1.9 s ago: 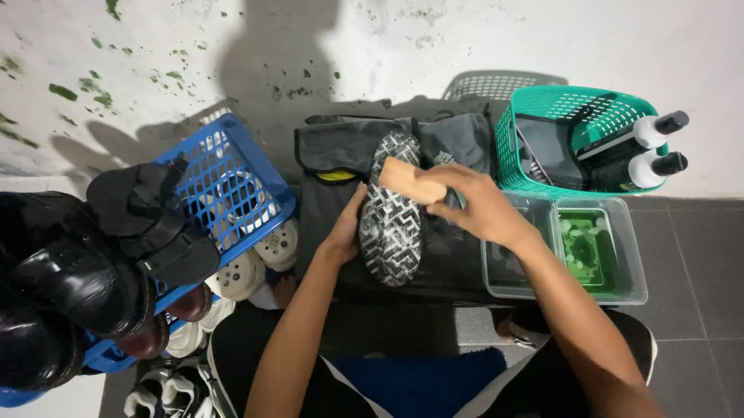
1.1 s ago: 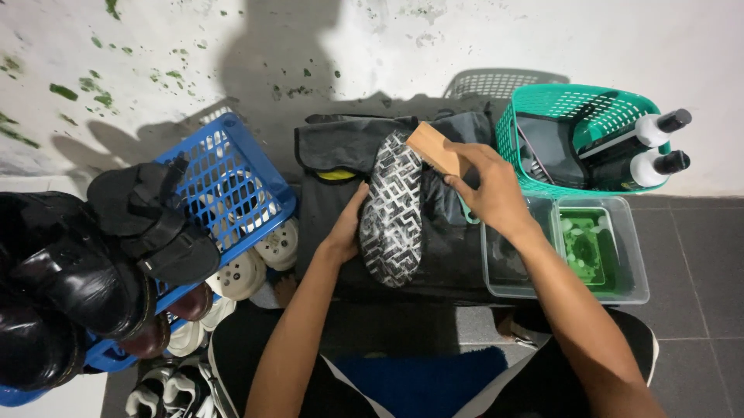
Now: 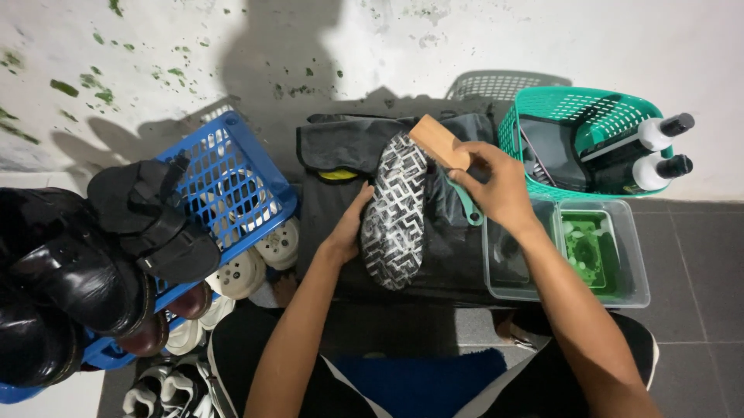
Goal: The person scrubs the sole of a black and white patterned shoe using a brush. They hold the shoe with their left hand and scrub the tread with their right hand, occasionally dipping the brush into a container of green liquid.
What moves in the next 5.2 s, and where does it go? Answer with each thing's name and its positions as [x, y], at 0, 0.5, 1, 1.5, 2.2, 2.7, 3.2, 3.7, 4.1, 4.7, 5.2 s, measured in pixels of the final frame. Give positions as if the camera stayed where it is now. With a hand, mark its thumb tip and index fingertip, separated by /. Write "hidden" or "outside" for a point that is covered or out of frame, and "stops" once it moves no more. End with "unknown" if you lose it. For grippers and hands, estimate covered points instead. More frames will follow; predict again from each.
wooden scrub brush: [439, 144] [408, 163] [433, 142] [426, 198] [421, 186] [418, 191] [419, 183] [418, 197] [423, 179] [423, 185] [420, 210]
right hand: [449, 174]/[457, 149] [423, 194]/[419, 162] [441, 172]/[449, 146] [455, 232]/[445, 207] [441, 205]/[427, 174] [437, 214]/[416, 178] [437, 209]/[420, 173] [441, 215]/[415, 182] [447, 198]/[427, 165] [445, 212]/[430, 174] [446, 231]/[422, 196]

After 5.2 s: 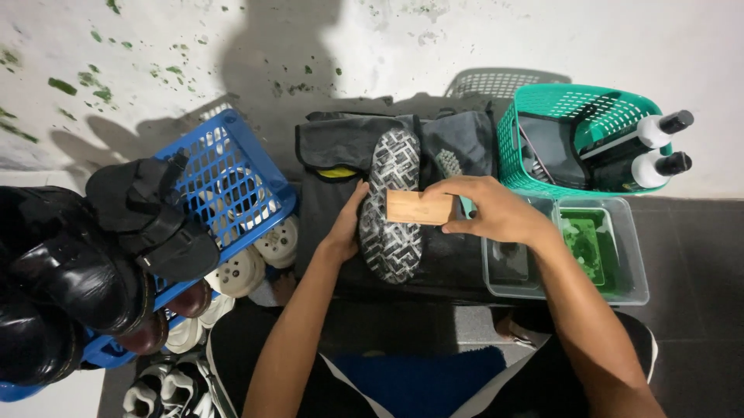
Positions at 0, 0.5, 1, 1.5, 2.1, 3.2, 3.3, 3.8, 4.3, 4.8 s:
wooden scrub brush: [420, 208] [422, 200] [428, 181] [424, 184] [426, 176] [431, 192] [429, 210] [432, 175] [429, 193] [420, 194]
right hand: [446, 229]/[421, 193] [448, 215]/[424, 182] [445, 207]/[433, 163] [446, 205]/[433, 166] [446, 207]/[440, 159] [452, 214]/[441, 173] [453, 229]/[434, 187] [454, 203]/[447, 153] [454, 214]/[438, 171] [440, 218]/[431, 182]

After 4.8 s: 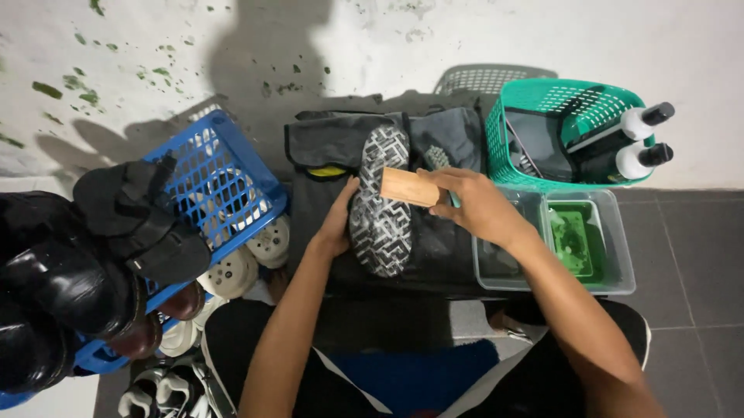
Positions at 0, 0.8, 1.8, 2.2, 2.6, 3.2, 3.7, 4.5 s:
wooden scrub brush: [410, 188] [416, 189] [409, 183] [415, 182] [416, 207] [423, 188] [397, 238] [388, 235]
right hand: [430, 212]/[421, 176] [431, 214]/[429, 179] [425, 210]/[422, 177] [430, 205]/[422, 168] [436, 225]/[419, 190] [442, 210]/[430, 173] [425, 249]/[402, 222] [412, 247]/[392, 215]

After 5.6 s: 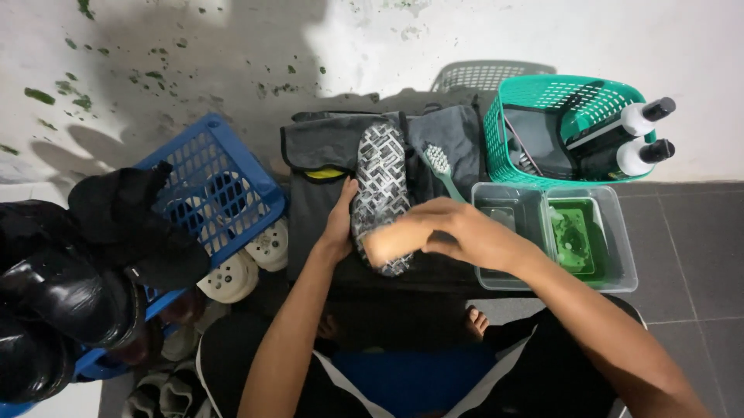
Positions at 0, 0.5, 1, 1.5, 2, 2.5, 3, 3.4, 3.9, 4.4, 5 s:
wooden scrub brush: [398, 239] [405, 202] [412, 203] [405, 235] [416, 188] [409, 212] [404, 239] [417, 189] [406, 217] [409, 219] [416, 198]
right hand: [426, 247]/[402, 222] [423, 228]/[413, 189] [438, 220]/[419, 181] [436, 246]/[407, 203] [437, 214]/[428, 172] [437, 228]/[419, 190] [434, 250]/[409, 211] [439, 214]/[428, 177] [432, 233]/[414, 194] [436, 232]/[418, 195] [441, 217]/[425, 175]

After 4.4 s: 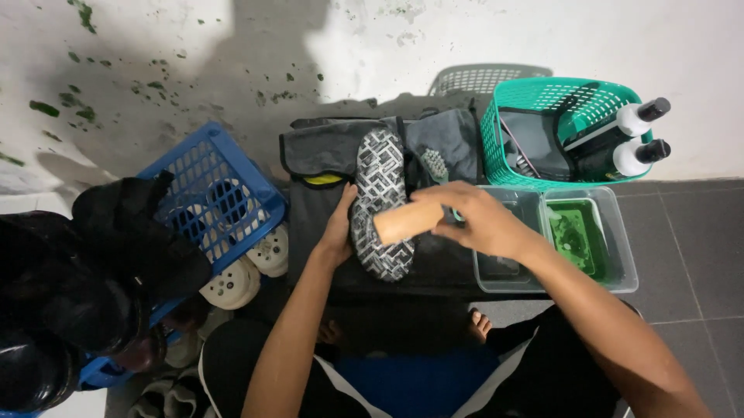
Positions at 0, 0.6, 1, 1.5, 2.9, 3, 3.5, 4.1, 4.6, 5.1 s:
wooden scrub brush: [408, 221] [414, 200] [413, 203] [415, 210] [406, 228] [403, 231] [405, 214] [405, 224] [404, 224] [404, 216]
right hand: [435, 233]/[416, 197] [439, 219]/[423, 178] [440, 219]/[423, 179] [440, 227]/[423, 185] [434, 243]/[415, 203] [430, 241]/[408, 202] [433, 229]/[418, 190] [434, 235]/[413, 193] [431, 237]/[411, 196] [432, 229]/[416, 189]

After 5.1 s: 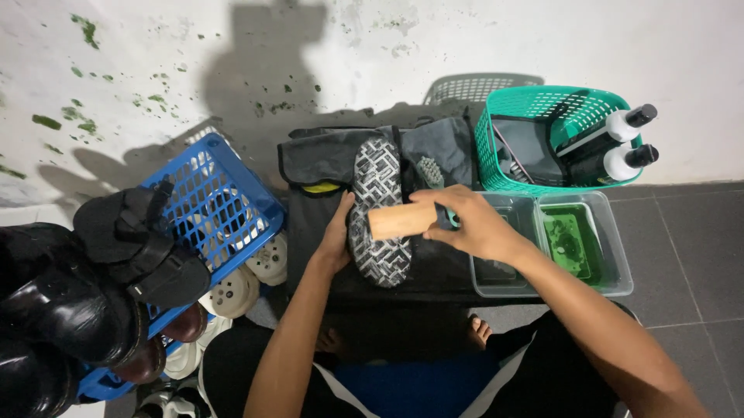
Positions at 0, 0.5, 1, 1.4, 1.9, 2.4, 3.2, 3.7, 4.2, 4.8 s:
wooden scrub brush: [402, 221] [406, 208] [403, 225] [406, 215] [415, 236] [414, 251] [412, 252] [409, 246] [392, 271] [394, 252]
right hand: [430, 233]/[413, 195] [431, 227]/[417, 187] [427, 242]/[411, 200] [431, 232]/[416, 194] [444, 235]/[416, 207] [437, 247]/[408, 223] [426, 253]/[404, 229] [428, 250]/[400, 222] [411, 273]/[385, 251] [413, 262]/[393, 232]

